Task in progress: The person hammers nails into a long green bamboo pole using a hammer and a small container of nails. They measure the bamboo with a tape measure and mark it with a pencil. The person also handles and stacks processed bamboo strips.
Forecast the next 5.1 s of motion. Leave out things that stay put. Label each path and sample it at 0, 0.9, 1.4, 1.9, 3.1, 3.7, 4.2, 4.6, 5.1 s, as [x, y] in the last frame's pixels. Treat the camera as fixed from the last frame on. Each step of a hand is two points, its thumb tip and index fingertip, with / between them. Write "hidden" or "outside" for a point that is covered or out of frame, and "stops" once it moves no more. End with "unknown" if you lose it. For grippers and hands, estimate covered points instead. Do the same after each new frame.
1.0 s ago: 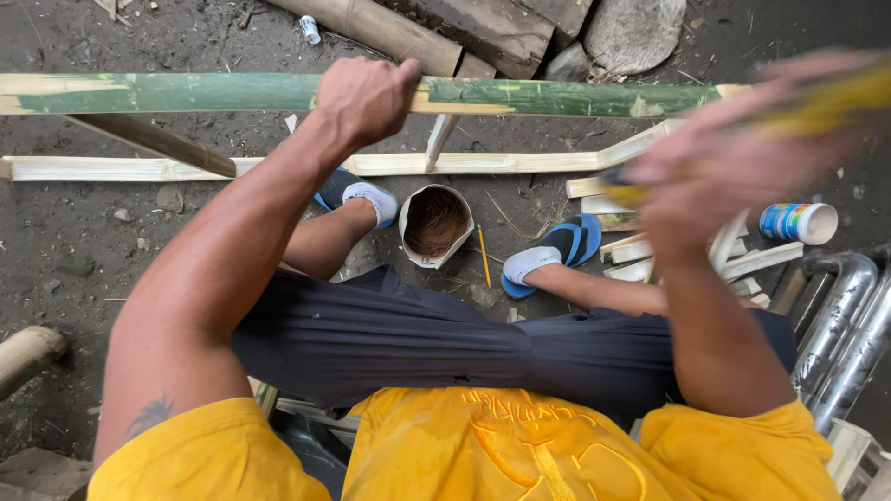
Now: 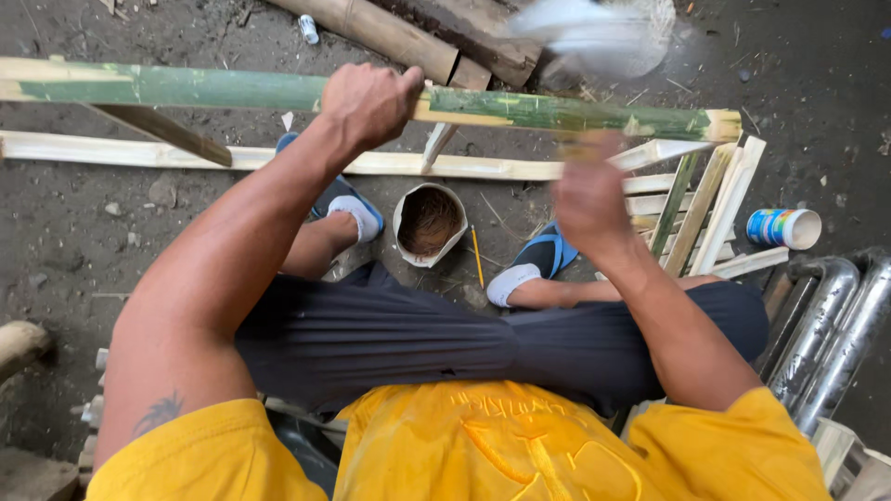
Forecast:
claw hammer with yellow and black handle: [588, 77] [525, 110] [518, 101] [529, 102] [570, 93] [560, 88] [497, 121] [745, 178] [624, 85]
long green bamboo pole with attached frame: [355, 97] [356, 127] [356, 127] [356, 127] [334, 124] [326, 120] stops
left hand: [408, 91]/[406, 91] [434, 232]/[434, 239] [445, 244]/[445, 247] [441, 120]/[443, 114] [442, 110]/[440, 108] [438, 156]/[399, 118] [434, 141]/[407, 119] [443, 153]/[402, 119] [442, 149]/[405, 121]
right hand: [564, 173]/[580, 162] [527, 150]/[544, 109] [527, 140]/[543, 102] [534, 145]/[544, 111] [546, 170]/[562, 113] [534, 176]/[541, 142] [530, 162]/[544, 150] [596, 192]/[591, 171] [557, 169]/[574, 163]

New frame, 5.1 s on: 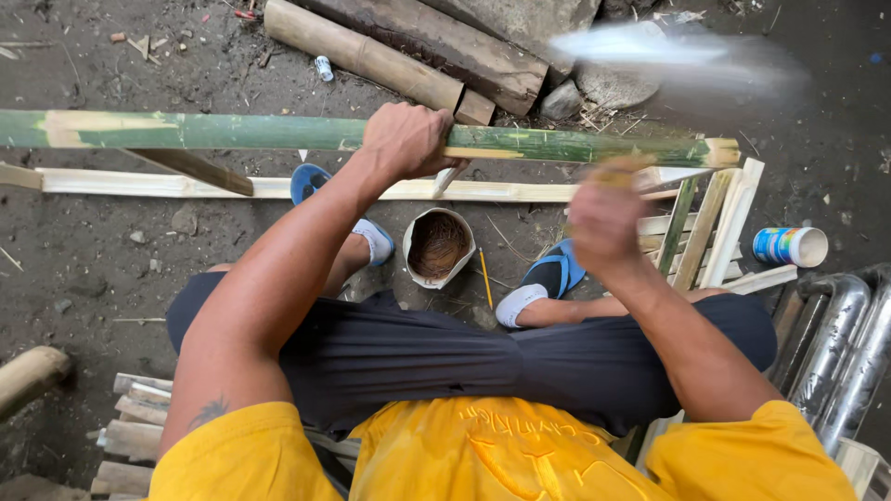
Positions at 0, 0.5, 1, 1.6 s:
claw hammer with yellow and black handle: [640, 111] [525, 147] [519, 157] [776, 79]
long green bamboo pole with attached frame: [355, 135] [343, 134] [326, 166] [562, 136]
left hand: [464, 167]/[429, 141] [463, 169]/[428, 141] [180, 203]/[169, 150] [438, 168]/[439, 134]
right hand: [578, 184]/[592, 180] [546, 188]/[559, 184] [536, 191]/[539, 153] [745, 127]/[769, 105]

